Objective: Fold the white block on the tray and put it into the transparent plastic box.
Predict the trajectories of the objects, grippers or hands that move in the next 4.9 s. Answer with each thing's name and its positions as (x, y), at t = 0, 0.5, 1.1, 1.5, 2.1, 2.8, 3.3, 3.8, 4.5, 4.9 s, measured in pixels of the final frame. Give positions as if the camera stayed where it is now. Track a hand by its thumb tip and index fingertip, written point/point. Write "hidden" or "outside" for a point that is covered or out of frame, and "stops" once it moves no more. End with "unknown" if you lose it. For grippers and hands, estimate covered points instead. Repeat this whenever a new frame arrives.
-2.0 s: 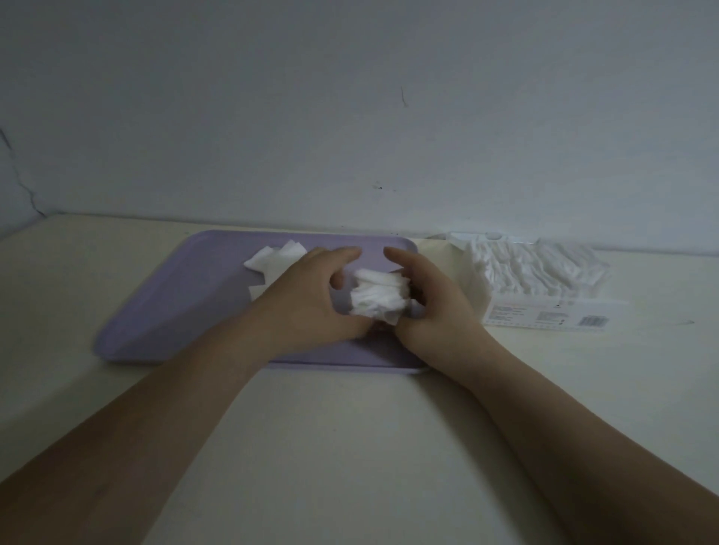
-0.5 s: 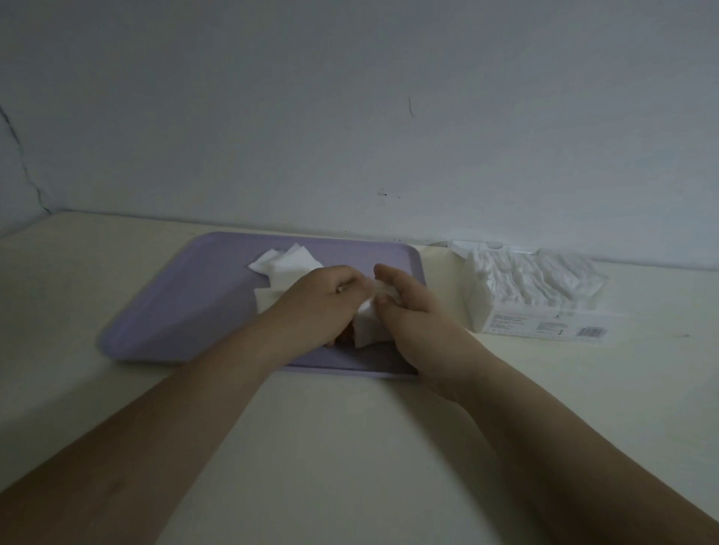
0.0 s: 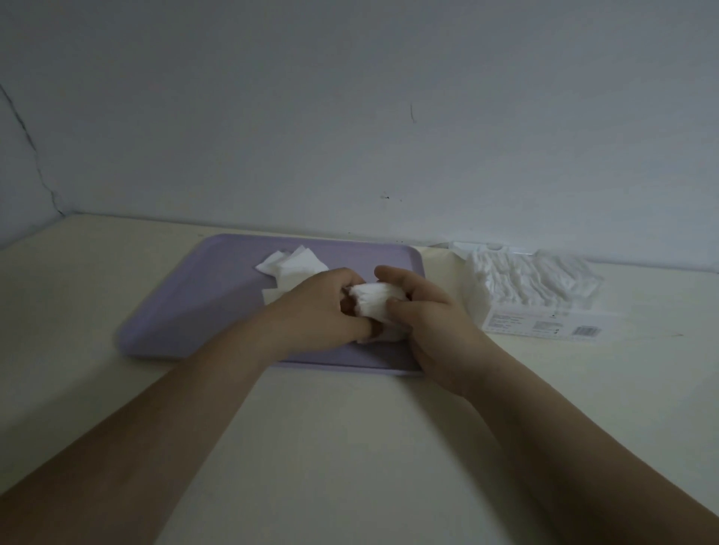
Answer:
stack of white cotton pads: (379, 307) (388, 260) (602, 255) (614, 275) (573, 282) hidden hidden hidden hidden hidden
stack of white cotton pads: (273, 297) (273, 297) (273, 297) (273, 297) (273, 297) (273, 297) (307, 305) (341, 305) (355, 295) (358, 288)
left hand: (376, 330)/(373, 298) (392, 279)/(394, 248) (555, 266)/(563, 244) (546, 311)/(574, 299) (536, 301)/(550, 298) (507, 298)/(538, 280) (294, 300)/(299, 279) (332, 311)/(331, 273) (329, 288)/(327, 268) (337, 290)/(335, 273)
right hand: (387, 311)/(374, 279) (390, 325)/(413, 220) (609, 249)/(602, 262) (605, 290)/(651, 291) (592, 292)/(607, 284) (574, 277)/(589, 280) (343, 301)/(339, 296) (358, 283)/(361, 267) (359, 304)/(363, 293) (361, 287)/(371, 293)

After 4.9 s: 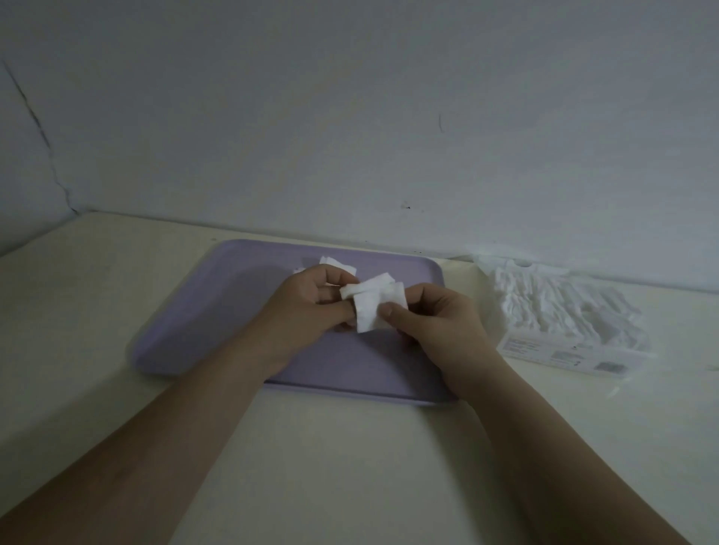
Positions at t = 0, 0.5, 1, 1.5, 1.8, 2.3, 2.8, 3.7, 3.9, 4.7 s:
stack of white cotton pads: (376, 303) (377, 304) (397, 290) (399, 289) (406, 290) (398, 297) (395, 285) (374, 299) (386, 305) (395, 301)
white cotton pad: (339, 266) (339, 266) (338, 277) (349, 303) (343, 291) (361, 294) (369, 313) (372, 303) hidden hidden
white cotton pad: (312, 285) (312, 285) (312, 285) (312, 285) (312, 285) (312, 285) (312, 285) (312, 285) (312, 285) (342, 319)
left hand: (356, 309)/(355, 292) (367, 314)/(372, 290) (328, 304)/(331, 277) (347, 314)/(341, 265) (339, 305)/(343, 295) (352, 301)/(365, 286) (365, 315)/(367, 281) (368, 314)/(361, 271) (343, 306)/(343, 267) (327, 325)/(329, 312)
right hand: (382, 308)/(394, 317) (379, 307)/(403, 316) (398, 293)/(410, 292) (401, 294)/(410, 288) (407, 300)/(405, 287) (389, 310)/(392, 299) (393, 299)/(396, 295) (376, 327)/(378, 295) (386, 312)/(395, 294) (396, 305)/(409, 292)

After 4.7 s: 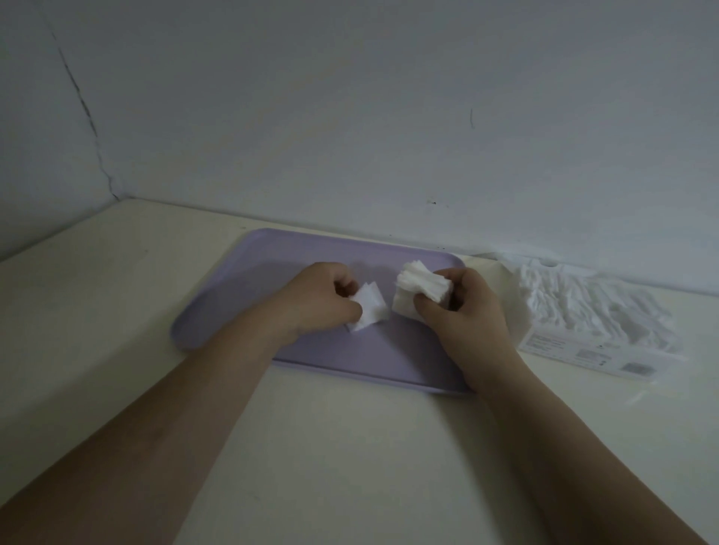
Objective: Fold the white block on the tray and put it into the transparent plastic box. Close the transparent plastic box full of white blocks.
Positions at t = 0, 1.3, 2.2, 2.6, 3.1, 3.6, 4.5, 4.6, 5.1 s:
stack of white cotton pads: (421, 291) (407, 310) (644, 299) outside (695, 312) (678, 318) (642, 314) hidden hidden
white cotton pad: (368, 306) (400, 310) hidden hidden hidden hidden hidden hidden hidden
transparent plastic box with hinged lid: (597, 323) (597, 323) (597, 323) (597, 323) (597, 323) (597, 323) (597, 323) (597, 323) (575, 322)
left hand: (351, 313)/(354, 301) (398, 329)/(401, 309) (610, 292)/(614, 292) (666, 350)/(696, 334) (642, 342)/(661, 350) (614, 331)/(641, 340) (602, 317)/(630, 322) (557, 269)/(572, 268) (526, 268)/(499, 259)
right hand: (421, 297)/(434, 284) (396, 314)/(401, 274) (653, 297)/(630, 301) outside (689, 328)/(695, 318) (661, 334)/(708, 337) (660, 327)/(681, 342) (695, 294)/(699, 323) (636, 298)/(614, 315)

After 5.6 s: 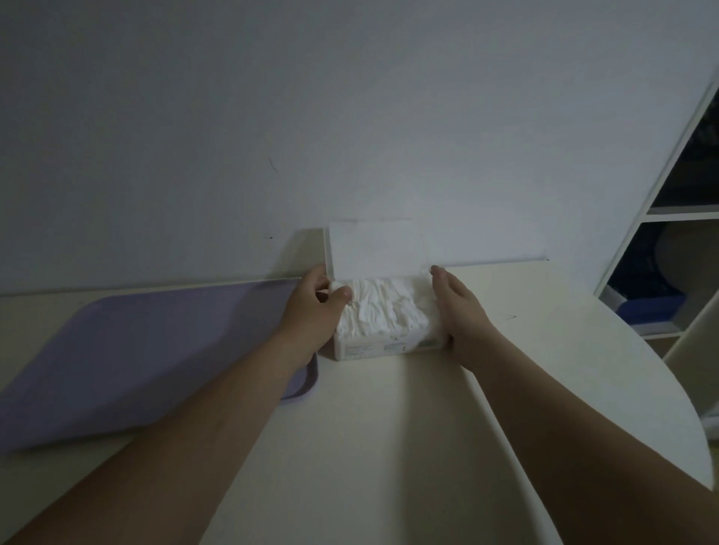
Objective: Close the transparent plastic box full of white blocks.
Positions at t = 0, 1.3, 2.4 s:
transparent plastic box with hinged lid: (386, 315) (379, 304) (375, 303)
left hand: (345, 288)/(342, 276) (364, 324)/(349, 283) (324, 359)/(305, 365)
right hand: (434, 271)/(416, 283) (419, 286)/(407, 300) (409, 325)/(419, 309)

